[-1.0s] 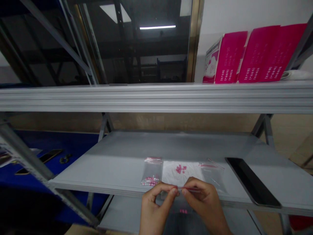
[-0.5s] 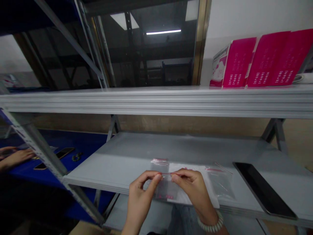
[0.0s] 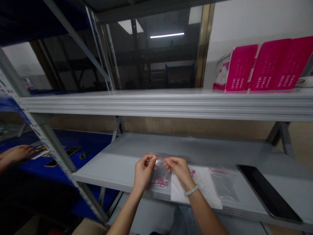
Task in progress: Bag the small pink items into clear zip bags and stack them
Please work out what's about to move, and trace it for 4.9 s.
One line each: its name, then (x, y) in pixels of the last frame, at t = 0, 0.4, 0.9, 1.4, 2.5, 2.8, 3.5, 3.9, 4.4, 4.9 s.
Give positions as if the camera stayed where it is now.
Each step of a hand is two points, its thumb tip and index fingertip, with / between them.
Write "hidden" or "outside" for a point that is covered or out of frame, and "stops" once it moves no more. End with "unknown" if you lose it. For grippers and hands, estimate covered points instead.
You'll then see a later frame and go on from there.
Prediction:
clear zip bag: (224, 185) (224, 185) (226, 180) (226, 181) (200, 196) (202, 196) (197, 199) (198, 198) (198, 199) (199, 201)
left hand: (157, 156)/(157, 158) (157, 156)/(158, 152) (214, 175)/(216, 178) (215, 171)/(215, 176) (198, 196)/(194, 205) (197, 191)/(196, 206) (202, 217)/(197, 184) (199, 215)/(195, 182) (199, 206)/(199, 188) (203, 210)/(203, 197)
right hand: (166, 157)/(163, 161) (223, 175)/(213, 168) (237, 192)/(220, 182) (232, 191)/(216, 181) (196, 197)/(198, 205) (197, 194)/(201, 204) (202, 201)/(207, 206) (201, 195)/(208, 203) (198, 196)/(192, 203) (201, 206)/(195, 211)

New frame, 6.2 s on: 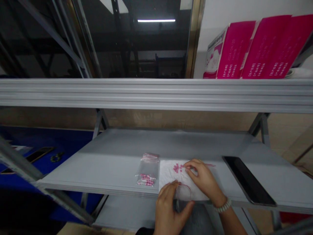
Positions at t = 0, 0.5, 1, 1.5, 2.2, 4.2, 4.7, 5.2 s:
clear zip bag: (183, 199) (184, 199) (184, 199) (183, 198) (183, 197) (181, 205) (170, 195) (155, 185)
right hand: (187, 169)/(183, 169) (187, 168)/(184, 169) (186, 170)/(183, 172) (182, 170)/(182, 172) (184, 170)/(178, 166) (183, 198)/(184, 198) (172, 187)/(173, 191) (158, 176)/(158, 181)

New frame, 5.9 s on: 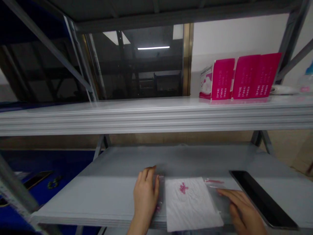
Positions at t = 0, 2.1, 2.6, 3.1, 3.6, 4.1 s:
clear zip bag: (218, 195) hidden hidden (191, 233) (185, 226) (187, 227)

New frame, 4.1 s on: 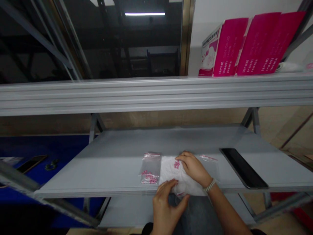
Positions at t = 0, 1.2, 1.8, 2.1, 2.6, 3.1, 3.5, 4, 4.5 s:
clear zip bag: (179, 194) (180, 194) (180, 193) (181, 193) (192, 198) (194, 195) (192, 197) (181, 197) (169, 192)
left hand: (183, 193)/(179, 182) (183, 193)/(179, 182) (183, 193)/(179, 183) (183, 194)/(179, 182) (188, 189)/(184, 189) (185, 183)/(186, 190) (184, 182)/(185, 190) (176, 183)/(177, 191) (163, 179)/(163, 187)
right hand: (184, 162)/(175, 161) (181, 167)/(180, 170) (182, 162)/(178, 165) (183, 182)/(181, 182) (196, 179)/(197, 183) (201, 179)/(200, 179) (184, 186)/(187, 189) (175, 182)/(179, 187) (168, 179)/(171, 182)

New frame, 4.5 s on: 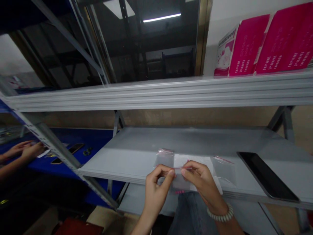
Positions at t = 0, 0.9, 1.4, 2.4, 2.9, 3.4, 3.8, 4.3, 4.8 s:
clear zip bag: (180, 181) (163, 161) stops
clear zip bag: (224, 170) (224, 170) (226, 174) (206, 187) (203, 187) (203, 189) (202, 190) (199, 190) (196, 189)
left hand: (175, 170)/(175, 177) (157, 148)/(158, 147) (220, 177)/(223, 176) (183, 189)/(191, 191) (203, 189)/(199, 197) (205, 188)/(201, 198) (196, 190)/(198, 200) (204, 201)/(197, 182) (201, 201)/(198, 178)
right hand: (180, 170)/(182, 174) (185, 152)/(182, 151) (229, 181)/(226, 180) (215, 184)/(218, 194) (199, 189)/(204, 198) (202, 189)/(205, 201) (197, 186)/(201, 199) (204, 191)/(209, 199) (203, 189)/(210, 196)

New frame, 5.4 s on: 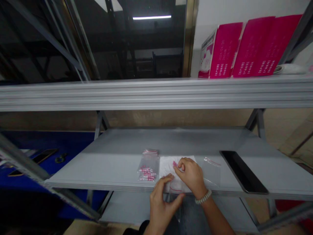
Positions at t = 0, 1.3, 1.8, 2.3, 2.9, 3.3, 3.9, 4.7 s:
left hand: (179, 192)/(173, 180) (176, 190)/(172, 181) (177, 188)/(173, 181) (176, 188)/(172, 181) (176, 188)/(172, 181) (176, 190)/(173, 182) (175, 186)/(176, 191) (170, 188)/(174, 195)
right hand: (177, 166)/(179, 169) (181, 165)/(178, 167) (178, 166)/(173, 166) (174, 176)/(172, 176) (180, 163)/(176, 163) (176, 185)/(174, 182) (187, 187)/(187, 188) (180, 189)/(179, 192)

